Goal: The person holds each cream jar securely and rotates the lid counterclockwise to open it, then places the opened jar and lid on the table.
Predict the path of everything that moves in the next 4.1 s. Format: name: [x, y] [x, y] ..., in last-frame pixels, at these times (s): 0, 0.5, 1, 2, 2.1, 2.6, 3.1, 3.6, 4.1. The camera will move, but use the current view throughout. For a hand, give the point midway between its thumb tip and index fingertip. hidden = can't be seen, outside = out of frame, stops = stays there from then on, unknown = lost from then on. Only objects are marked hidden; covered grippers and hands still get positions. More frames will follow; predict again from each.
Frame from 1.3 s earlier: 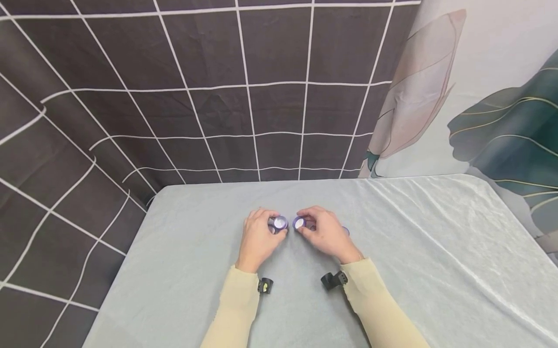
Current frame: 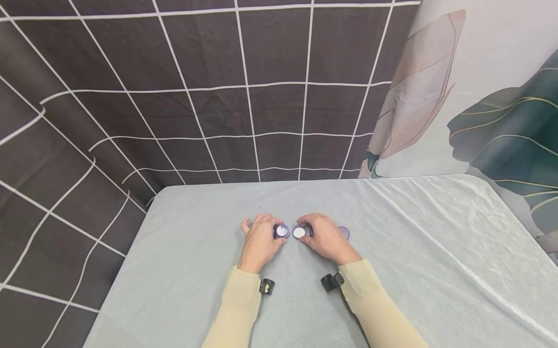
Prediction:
left hand: [288, 233] [288, 232] [288, 231] [305, 228] [307, 229] [319, 234] [320, 235] [319, 231] [318, 226]
right hand: [303, 231] [303, 231] [303, 229] [328, 216] [328, 216] [328, 218] [328, 219] [326, 218] [321, 220]

